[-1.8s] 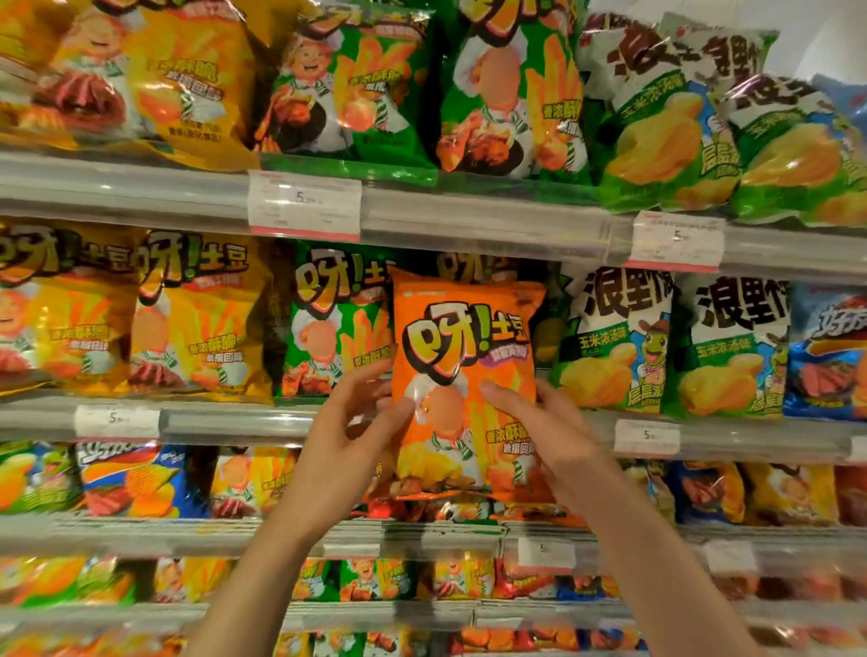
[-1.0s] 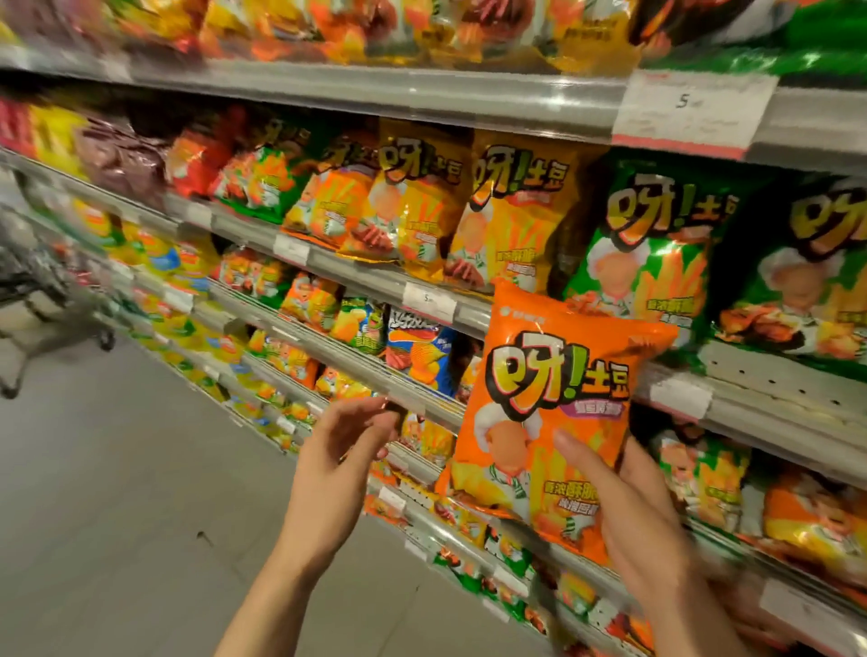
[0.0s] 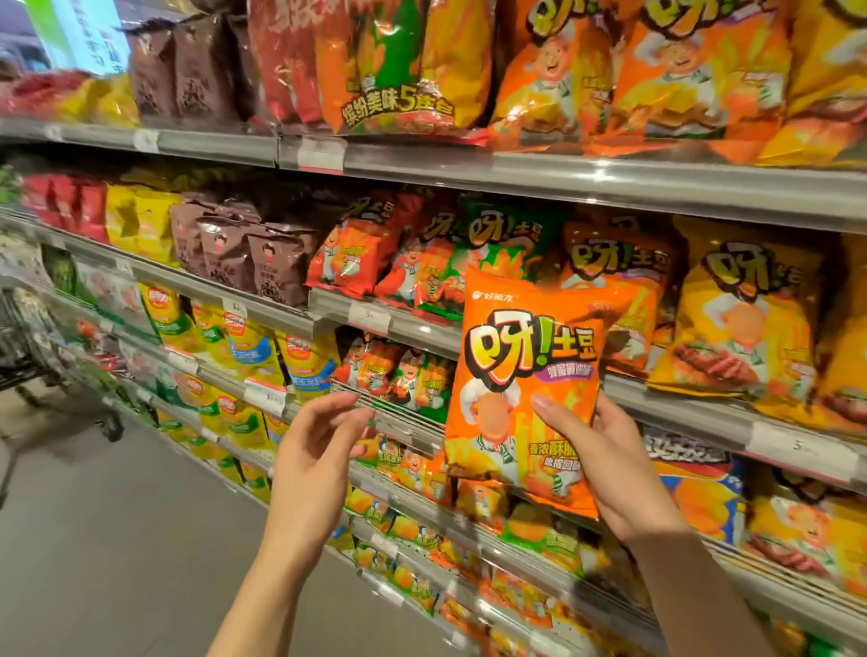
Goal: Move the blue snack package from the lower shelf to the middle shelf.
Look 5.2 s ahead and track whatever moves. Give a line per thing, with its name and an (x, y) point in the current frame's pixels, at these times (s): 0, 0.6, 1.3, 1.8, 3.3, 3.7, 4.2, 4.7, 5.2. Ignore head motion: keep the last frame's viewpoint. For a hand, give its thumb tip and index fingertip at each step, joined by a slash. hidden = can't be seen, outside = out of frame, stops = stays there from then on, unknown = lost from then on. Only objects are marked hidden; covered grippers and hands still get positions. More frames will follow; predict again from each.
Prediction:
orange potato stick bag: (528, 393) (470, 337) (557, 335) (553, 334) (496, 271) stops
green potato stick bag: (494, 247) (494, 247) (487, 270) (446, 260) (364, 263) (378, 316) (575, 438) outside outside
left hand: (362, 414)/(356, 400) (376, 318)/(377, 309) (490, 265)/(462, 241) (436, 247)/(426, 216) (343, 267)/(338, 234) (352, 328)/(352, 286) (552, 468)/(533, 391) outside outside
right hand: (537, 401)/(540, 376) (454, 339)/(472, 328) (526, 319)/(548, 321) (528, 310)/(555, 313) (484, 294)/(517, 282) (522, 450)/(522, 451) outside outside outside

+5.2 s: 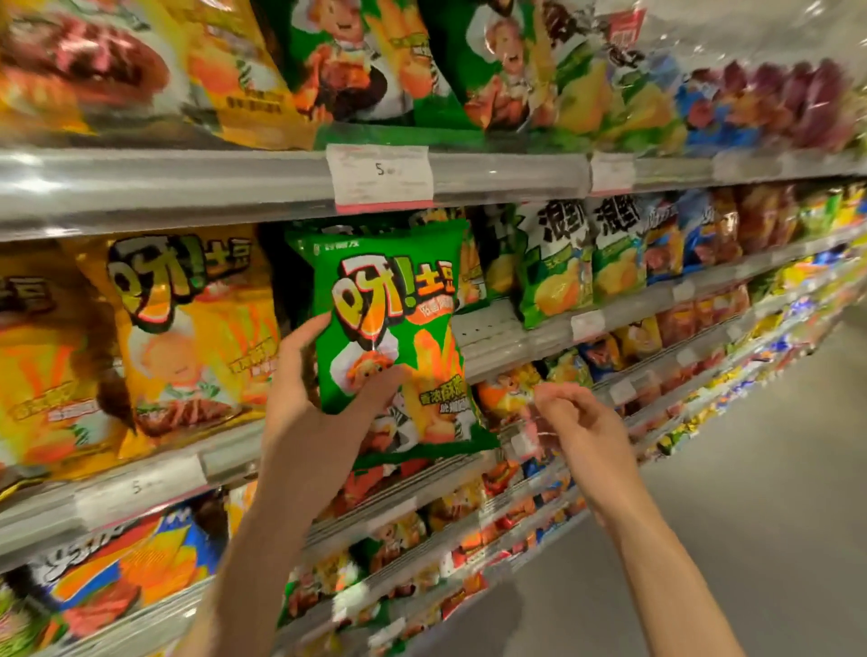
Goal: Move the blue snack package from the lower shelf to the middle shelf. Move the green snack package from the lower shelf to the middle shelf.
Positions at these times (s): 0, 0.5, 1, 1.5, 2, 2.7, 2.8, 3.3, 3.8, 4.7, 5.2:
green potato stick bag: (393, 345) (477, 295) (449, 278) (465, 278) (467, 276) (467, 263) stops
left hand: (399, 372)/(331, 311) (495, 292)/(443, 255) (395, 298)/(359, 278) (397, 298)/(364, 278) (402, 302)/(368, 274) (326, 525)/(318, 509) (260, 585)/(246, 568) outside unknown
right hand: (539, 402)/(531, 399) (512, 285)/(502, 304) (485, 247)/(485, 243) (474, 280)/(499, 232) (487, 295)/(511, 248) (462, 466)/(465, 482) (437, 500)/(442, 515) outside outside outside outside

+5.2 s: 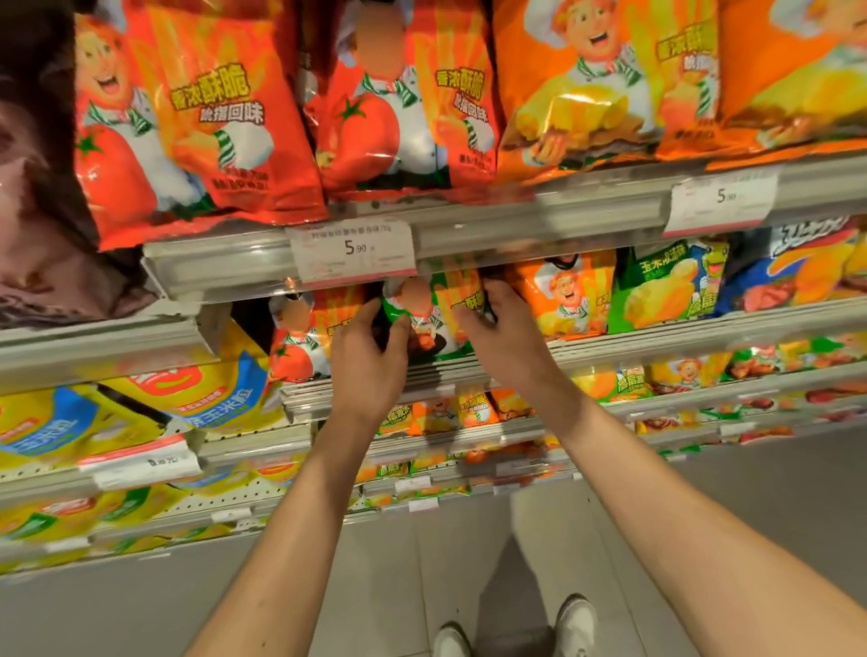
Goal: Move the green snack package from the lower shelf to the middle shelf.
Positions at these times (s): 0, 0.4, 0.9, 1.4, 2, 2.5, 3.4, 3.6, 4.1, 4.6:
green potato stick bag: (433, 316) (427, 326) (445, 401) (610, 429) outside outside outside outside outside outside
left hand: (401, 313)/(395, 302) (392, 303)/(374, 303) (405, 415)/(385, 376) (478, 441)/(477, 434) (826, 402)/(849, 393) outside outside outside outside outside
right hand: (458, 306)/(464, 295) (457, 313)/(453, 308) (445, 387)/(444, 364) (616, 437)/(616, 410) outside outside outside outside outside outside

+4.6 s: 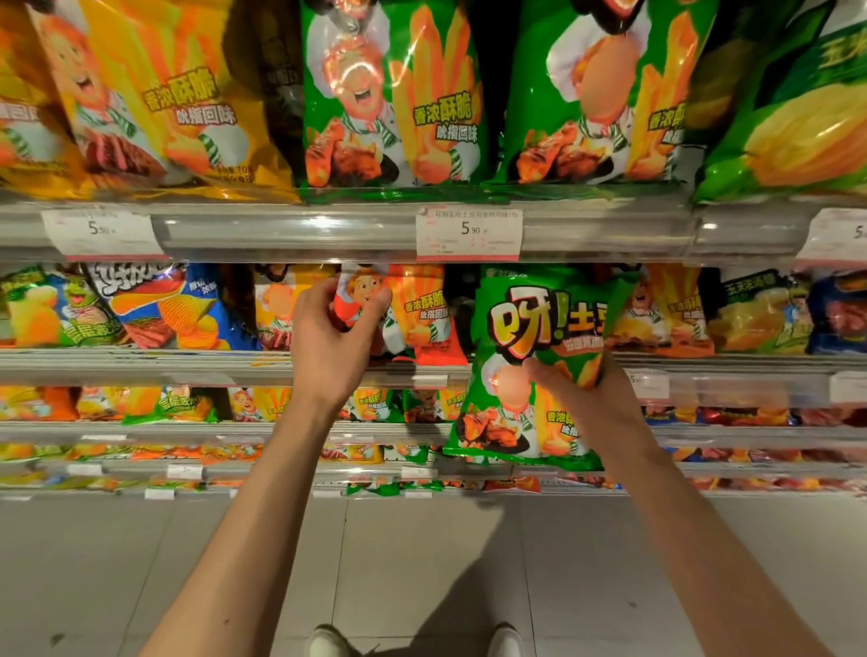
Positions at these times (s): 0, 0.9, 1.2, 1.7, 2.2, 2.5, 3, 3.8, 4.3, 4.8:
green potato stick bag: (535, 368) (440, 339) (421, 315) (414, 306) (418, 306) (421, 307) stops
red tomato potato stick bag: (400, 314) (298, 331) (269, 327) (273, 331) (286, 331) (293, 331) (253, 350) outside outside outside
left hand: (387, 288)/(361, 289) (276, 324)/(267, 325) (242, 325)/(228, 318) (246, 326)/(225, 318) (264, 329)/(238, 323) (272, 327)/(237, 316) (250, 372)/(216, 356) outside outside outside
right hand: (532, 368)/(544, 340) (412, 361)/(439, 325) (412, 307)/(440, 302) (421, 278)/(434, 289) (403, 338)/(459, 273) (413, 339)/(458, 277) (449, 357)/(459, 364) (102, 417)/(85, 417) outside outside

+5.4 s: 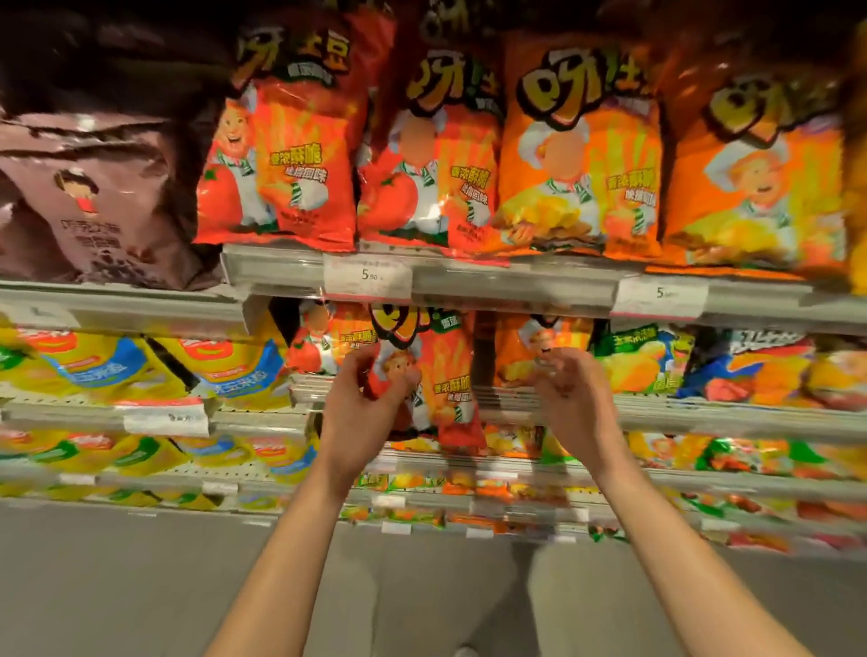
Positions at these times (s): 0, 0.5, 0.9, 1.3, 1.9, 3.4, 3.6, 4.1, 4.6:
red tomato potato stick bag: (423, 377) (435, 346) stops
white and green corn chip bag: (643, 359) (643, 359) (643, 359) (643, 359) (643, 359) (652, 378) (667, 391) (686, 428) (824, 483)
left hand: (415, 369)/(388, 347) (425, 326)/(406, 322) (432, 334)/(417, 326) (432, 335)/(417, 328) (446, 370)/(434, 358) (652, 354)/(610, 351) (651, 375)/(616, 362) (662, 432)/(644, 431) (712, 442)/(697, 438)
right hand: (537, 369)/(527, 357) (532, 370)/(558, 336) (523, 370)/(553, 334) (530, 389)/(553, 343) (651, 378)/(654, 370) (681, 385)/(684, 365) (705, 388)/(689, 368) (705, 438)/(697, 418) (865, 501)/(831, 476)

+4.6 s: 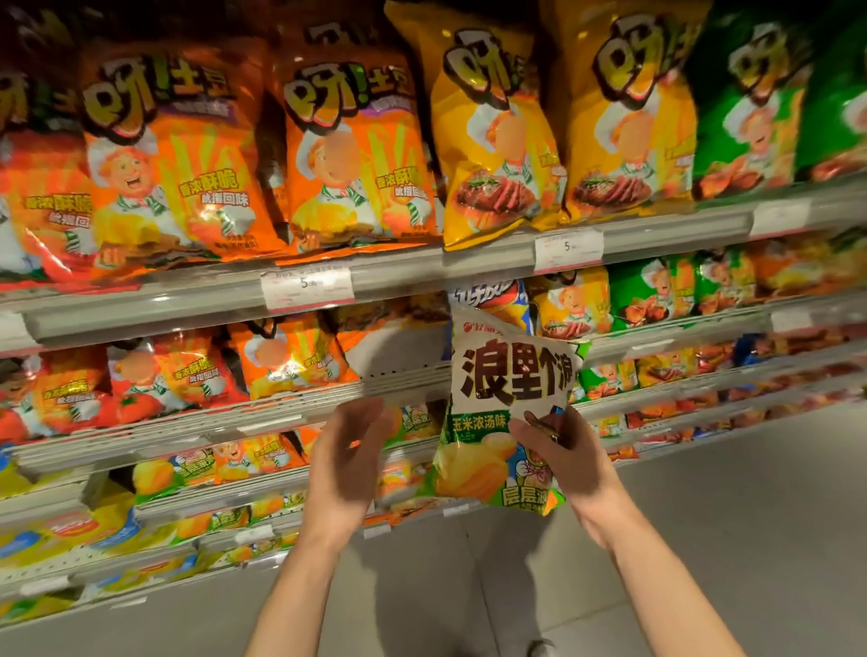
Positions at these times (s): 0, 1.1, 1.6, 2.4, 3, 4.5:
white and green corn chip bag: (504, 413) outside outside outside outside (838, 258)
orange potato stick bag: (793, 264) (793, 264) (793, 264) (824, 263) (836, 274) (799, 275)
left hand: (389, 407)/(387, 406) (760, 314)/(761, 308) (819, 276)/(803, 267) (841, 241)/(776, 243) (864, 267)/(784, 263) (834, 271)/(748, 274)
right hand: (505, 424)/(517, 404) outside outside outside outside (807, 267)/(798, 256)

